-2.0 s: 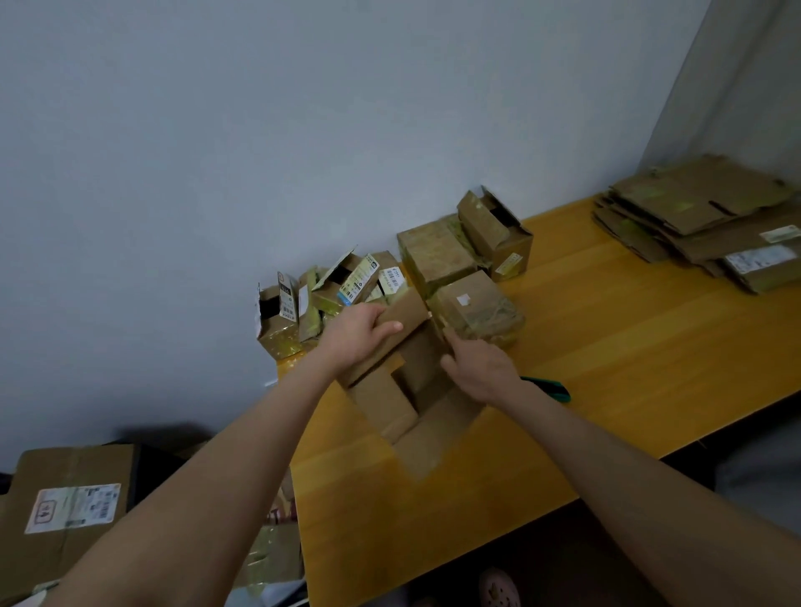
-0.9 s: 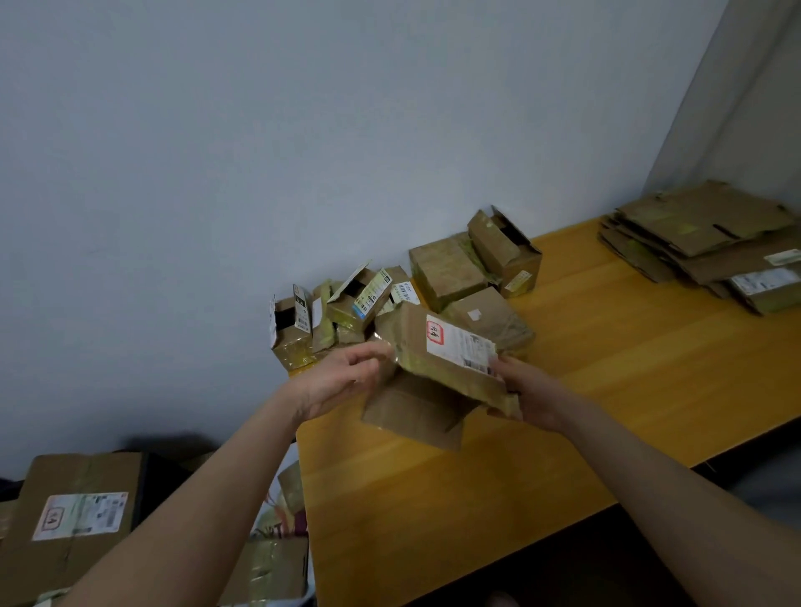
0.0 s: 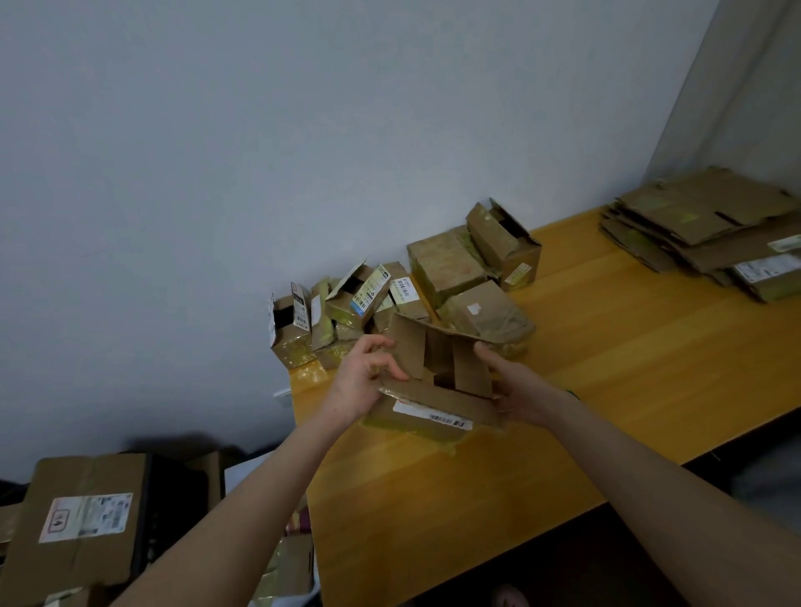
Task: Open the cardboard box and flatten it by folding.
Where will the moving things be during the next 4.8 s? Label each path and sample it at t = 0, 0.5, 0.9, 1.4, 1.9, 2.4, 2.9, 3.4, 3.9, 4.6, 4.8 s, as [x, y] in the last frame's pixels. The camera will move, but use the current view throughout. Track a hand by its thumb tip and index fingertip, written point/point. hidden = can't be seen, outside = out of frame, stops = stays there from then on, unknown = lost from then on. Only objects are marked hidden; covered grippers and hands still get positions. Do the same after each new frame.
cardboard box with red-stamped white label: [433, 379] [423, 372] [417, 370] [421, 358] [408, 381] [396, 429] [409, 428] stops
left hand: [399, 382]/[406, 379] [390, 349]/[378, 351] [402, 388]/[374, 368] [365, 363]/[380, 355] [343, 368]/[329, 359] [334, 431]/[320, 406] [348, 414]/[325, 380] [407, 426]/[389, 398] [410, 430]/[390, 405] [406, 442]/[385, 415] [356, 437]/[325, 421]
right hand: [469, 348]/[475, 372] [483, 362]/[473, 367] [476, 351]/[470, 356] [489, 337]/[473, 343] [472, 367]/[474, 365] [460, 427]/[469, 410] [412, 413]/[415, 375] [401, 409]/[401, 382] [405, 409]/[406, 381] [416, 426]/[421, 396] [444, 419]/[476, 396]

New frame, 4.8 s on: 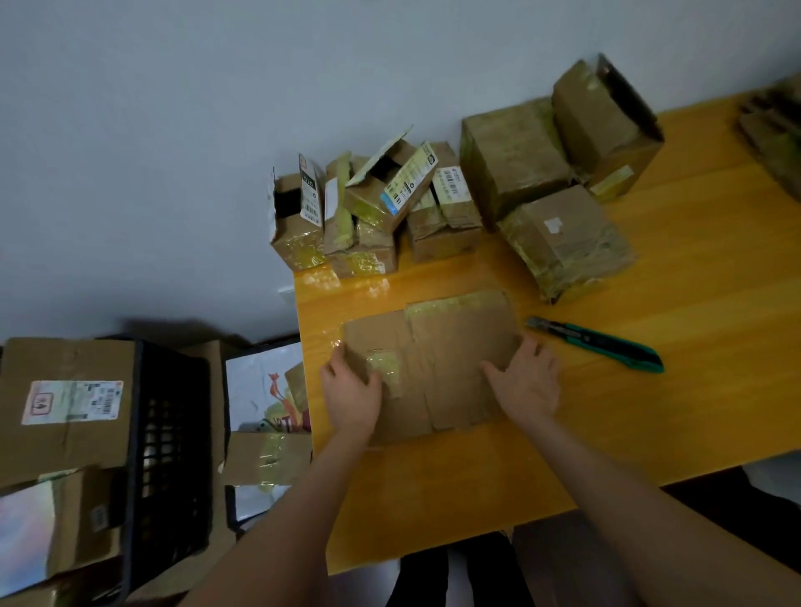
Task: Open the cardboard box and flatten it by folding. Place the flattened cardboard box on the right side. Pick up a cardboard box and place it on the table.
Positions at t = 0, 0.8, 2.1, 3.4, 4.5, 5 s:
cardboard box with red-stamped white label: [434, 365] [520, 395] outside outside outside outside
left hand: [372, 368]/[335, 343] [411, 258]/[406, 242] outside outside [666, 223]/[642, 172] [497, 278]/[471, 236]
right hand: [483, 360]/[526, 337] [485, 239]/[487, 223] outside outside [716, 198]/[699, 159] [535, 259]/[527, 223]

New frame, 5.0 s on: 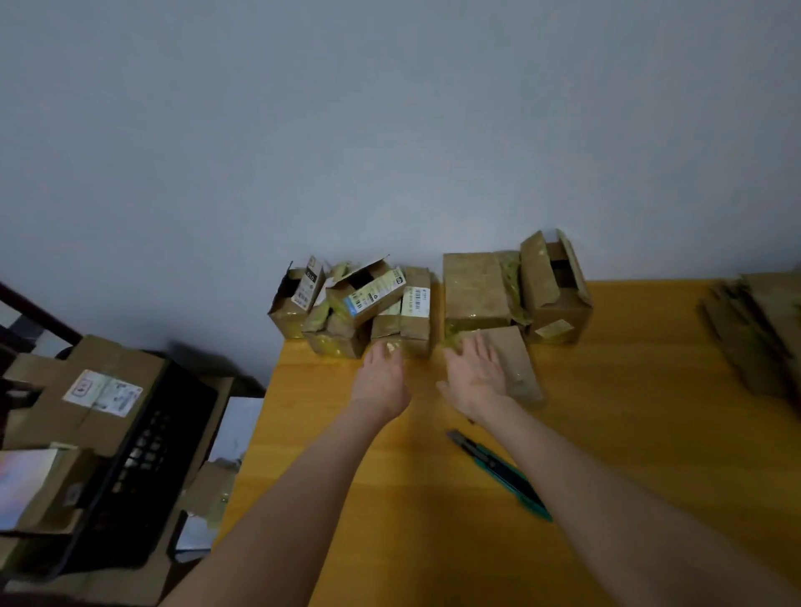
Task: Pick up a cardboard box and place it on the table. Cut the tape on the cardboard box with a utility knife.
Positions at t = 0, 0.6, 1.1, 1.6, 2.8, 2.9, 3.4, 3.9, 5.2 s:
small yellow-taped cardboard box: [501, 365] [488, 375] [449, 361] [397, 402] [370, 396] [370, 396] [369, 396] [369, 394] [371, 421]
green and black utility knife: [499, 473] [499, 473] [499, 473] [499, 473] [433, 435] [432, 439] [427, 450] [420, 468] [439, 441]
left hand: [404, 384]/[397, 345] [478, 362]/[475, 360] [421, 308]/[427, 338] [364, 375]/[368, 376] [362, 422]/[386, 360] [362, 423]/[385, 360] [363, 423]/[385, 361] [366, 419]/[386, 360] [379, 405]/[368, 351]
right hand: [437, 377]/[444, 346] [486, 339]/[517, 344] [461, 327]/[472, 332] [402, 399]/[416, 374] [424, 417]/[434, 400] [422, 417]/[430, 394] [412, 430]/[426, 401] [408, 451]/[413, 443] [399, 413]/[403, 438]

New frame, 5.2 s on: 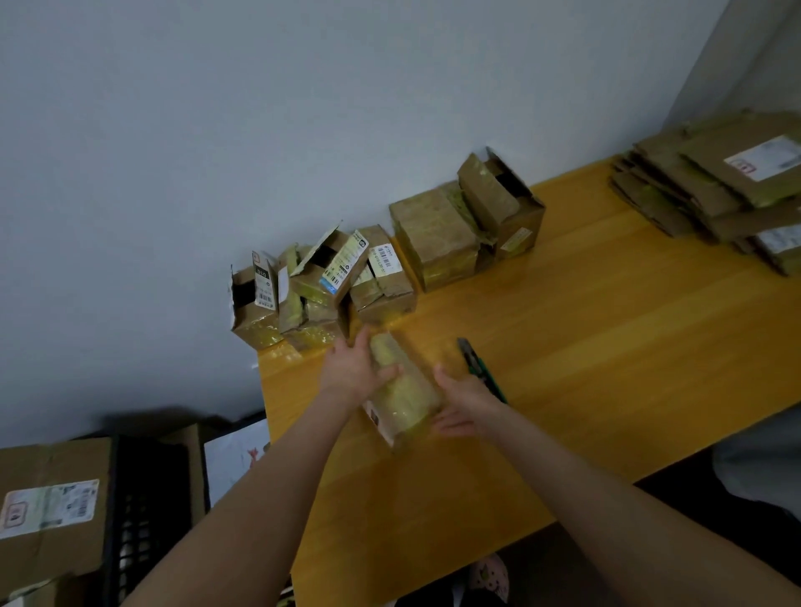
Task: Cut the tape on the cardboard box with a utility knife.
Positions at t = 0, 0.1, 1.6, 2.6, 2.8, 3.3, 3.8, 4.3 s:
small yellow-taped cardboard box: [397, 388] [394, 377] [368, 373] [374, 380] [385, 383] [393, 389] [392, 388] [385, 363]
green and black utility knife: [482, 373] [482, 373] [441, 395] [475, 390] [479, 374] [493, 358] [471, 378] [422, 347]
left hand: [405, 367]/[366, 322] [385, 365]/[344, 332] [379, 394]/[379, 326] [395, 381]/[369, 326] [403, 375]/[360, 333] [392, 383]/[363, 347] [397, 373]/[381, 368] [389, 345]/[359, 302]
right hand: [431, 365]/[436, 389] [430, 356]/[438, 357] [428, 387]/[418, 364] [459, 385]/[458, 381] [468, 370]/[477, 355] [443, 353]/[460, 336] [465, 370]/[464, 378] [417, 343]/[412, 337]

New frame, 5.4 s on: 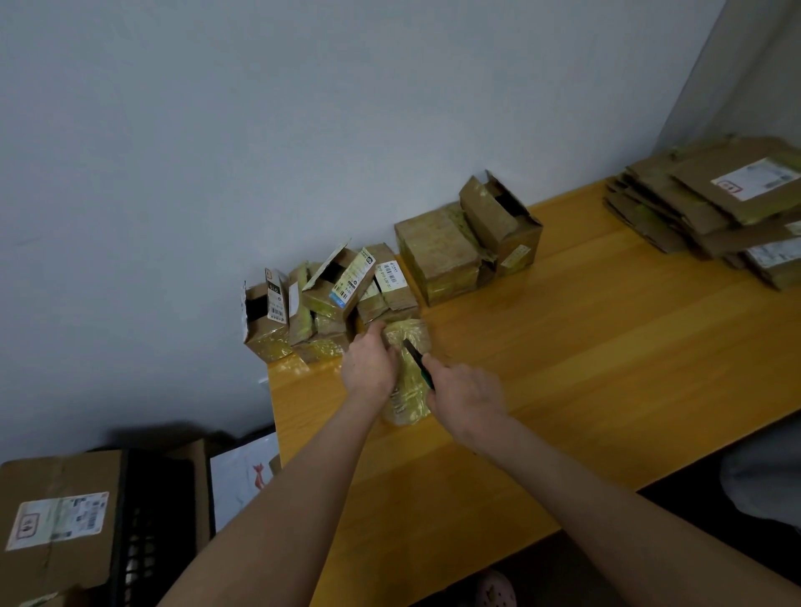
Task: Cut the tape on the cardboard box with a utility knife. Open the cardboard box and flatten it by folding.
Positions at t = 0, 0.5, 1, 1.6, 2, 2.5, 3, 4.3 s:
small yellow-taped cardboard box: [405, 372] [413, 370] [405, 369] [405, 368] [401, 367] [419, 368] [431, 345] [453, 329]
green and black utility knife: [428, 378] [460, 435] [499, 379] [510, 382] stops
left hand: [390, 342]/[380, 316] [396, 338]/[393, 311] [389, 340]/[387, 309] [402, 364]/[388, 311] [401, 366]/[356, 323] [401, 349]/[394, 356] [405, 338]/[410, 330] [423, 337]/[426, 337]
right hand: [439, 378]/[425, 347] [453, 416]/[443, 403] [500, 375]/[500, 355] [406, 362]/[415, 369] [412, 359]/[423, 373] [439, 353]/[452, 372] [454, 331]/[462, 350] [456, 339]/[479, 340]

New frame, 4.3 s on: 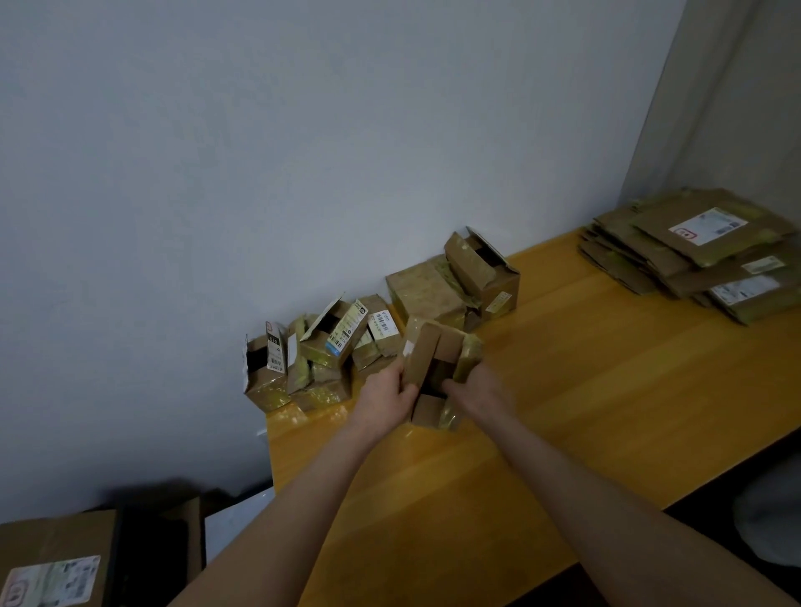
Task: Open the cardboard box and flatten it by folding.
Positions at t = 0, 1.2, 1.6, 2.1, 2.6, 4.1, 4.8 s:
small yellow-taped cardboard box: [438, 372] [382, 396] [383, 400] [382, 407] [380, 410] [383, 416] [404, 400]
green and black utility knife: [498, 422] [498, 422] [492, 416] [465, 427] [460, 434] [469, 421] [469, 421]
left hand: [410, 380]/[412, 380] [402, 413]/[400, 387] [405, 417]/[400, 381] [392, 428]/[398, 398] [391, 434]/[396, 404] [376, 388]/[370, 372] [390, 384]/[382, 391]
right hand: [442, 381]/[464, 382] [431, 390]/[432, 410] [498, 427]/[509, 419] [465, 436]/[457, 402] [460, 441]/[452, 411] [411, 410]/[426, 413] [437, 388]/[437, 397]

